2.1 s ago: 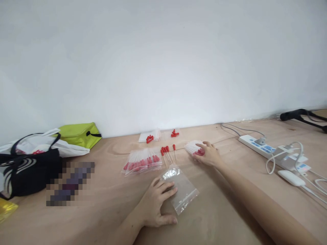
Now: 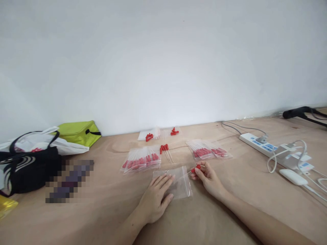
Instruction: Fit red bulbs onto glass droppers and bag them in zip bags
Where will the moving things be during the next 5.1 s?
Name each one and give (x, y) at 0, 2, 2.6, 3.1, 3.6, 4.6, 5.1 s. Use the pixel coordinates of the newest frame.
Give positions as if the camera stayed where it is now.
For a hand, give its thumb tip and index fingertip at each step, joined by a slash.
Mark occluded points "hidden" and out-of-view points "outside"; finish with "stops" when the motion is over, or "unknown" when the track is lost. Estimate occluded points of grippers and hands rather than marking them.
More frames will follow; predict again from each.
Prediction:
glass dropper with red bulb: (195, 169) (183, 186) stops
glass dropper with red bulb: (168, 151) hidden (210, 160) (192, 172) (181, 181) stops
glass dropper with red bulb: (166, 152) (166, 152) (166, 152) (166, 152) (166, 152) (210, 162) (192, 170)
left hand: (171, 195)/(175, 177) (168, 194)/(175, 189) (168, 191)/(175, 183) (168, 193)/(175, 179) (169, 193)/(176, 184) (169, 194)/(176, 185) (168, 194)/(173, 177)

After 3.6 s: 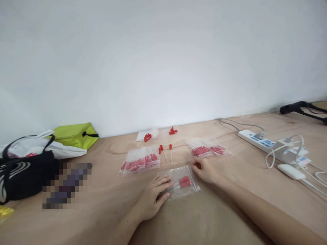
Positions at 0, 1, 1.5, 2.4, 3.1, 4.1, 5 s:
glass dropper with red bulb: (171, 151) (208, 161) (190, 171) hidden hidden hidden hidden
glass dropper with red bulb: (160, 153) (160, 153) (160, 153) (160, 153) (160, 153) (160, 153) (191, 149)
glass dropper with red bulb: (163, 151) (163, 151) (163, 151) (163, 151) (206, 157) hidden hidden
left hand: (169, 194)/(175, 184) (168, 195)/(175, 186) (167, 194)/(172, 177) (168, 195)/(175, 185) stops
right hand: (190, 167)/(188, 171) (205, 159)/(210, 152) (191, 172)/(193, 169) (173, 157)/(172, 157) (200, 159)/(208, 146) (187, 164)/(186, 169) (193, 148)/(191, 150)

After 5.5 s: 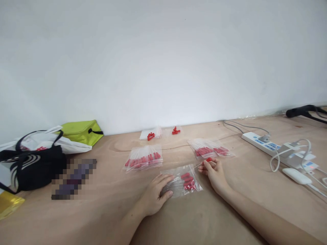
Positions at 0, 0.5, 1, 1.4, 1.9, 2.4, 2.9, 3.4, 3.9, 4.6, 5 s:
clear zip bag: (182, 181) (181, 180) (184, 181) (188, 169) (184, 167) (179, 157) stops
glass dropper with red bulb: (205, 161) (189, 169) hidden hidden hidden hidden hidden hidden hidden hidden hidden
left hand: (171, 192)/(176, 178) (170, 192)/(176, 176) (171, 193)/(178, 185) (165, 183)/(168, 174) (188, 192)/(186, 183) (172, 169)/(174, 172) (173, 169)/(174, 173) (169, 171)/(172, 171) (172, 167)/(172, 168) stops
right hand: (203, 159)/(210, 159) (189, 171)/(192, 170) (190, 166)/(192, 160) (198, 168)/(203, 169) (196, 181)/(188, 170) (181, 168)/(178, 167) (184, 165)/(185, 167) (195, 170)/(189, 168) (191, 165)/(192, 167) (190, 164)/(190, 166) (185, 170)/(186, 167)

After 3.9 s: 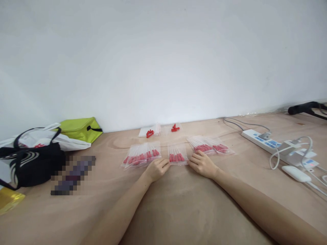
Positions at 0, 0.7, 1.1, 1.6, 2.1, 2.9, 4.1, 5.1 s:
clear zip bag: (177, 154) (177, 154) (177, 155) (176, 155) (176, 155) (175, 154) (175, 152) (167, 147)
zip bag of red droppers: (201, 145) (201, 145) (201, 145) (201, 145) (201, 145) (201, 145) (199, 146) (184, 150)
left hand: (169, 164)/(170, 166) (169, 164)/(171, 165) (171, 165)/(170, 167) (170, 166)/(172, 166) (171, 165)/(174, 166) (168, 164)/(172, 163) (187, 169)/(187, 159) (179, 158)/(180, 159)
right hand: (189, 162)/(190, 164) (188, 162)/(188, 163) (182, 167)/(184, 164) (182, 164)/(182, 164) (179, 167)/(177, 162) (175, 161)/(174, 162) (203, 155)/(201, 151) (190, 157)/(190, 158)

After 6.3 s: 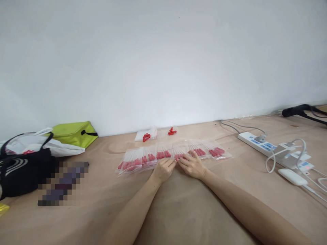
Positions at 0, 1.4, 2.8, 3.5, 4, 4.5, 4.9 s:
zip bag of red droppers: (181, 153) (180, 153) (182, 151) (188, 151) stops
zip bag of red droppers: (199, 150) (199, 150) (200, 179) (178, 179) (178, 177) stops
left hand: (175, 163)/(177, 164) (176, 163)/(177, 164) (179, 163)/(180, 154) (174, 202)/(177, 184) (175, 198)/(178, 186) (168, 190)/(175, 187) (168, 189)/(172, 190)
right hand: (180, 162)/(179, 164) (185, 160)/(185, 162) (205, 198)/(198, 186) (190, 203)/(181, 180) (192, 182)/(190, 185) (193, 185)/(190, 187) (195, 182)/(193, 185)

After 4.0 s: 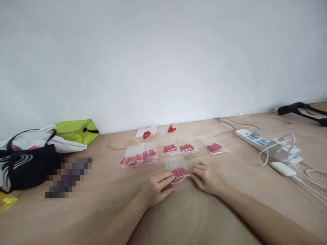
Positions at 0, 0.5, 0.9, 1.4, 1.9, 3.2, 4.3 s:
zip bag of red droppers: (177, 169) (176, 170) (176, 169) (175, 167) (173, 165) (169, 164) (170, 166)
left hand: (174, 189)/(177, 178) (168, 181)/(174, 179) (167, 180)/(171, 182) (169, 178)/(171, 180) (170, 177)/(173, 176) (171, 174)/(175, 174) (163, 174)/(164, 177)
right hand: (190, 174)/(189, 177) (191, 177)/(188, 179) (192, 174)/(191, 178) (181, 175)/(179, 176) (175, 175)/(173, 176) (178, 173)/(175, 174) (184, 172)/(181, 176)

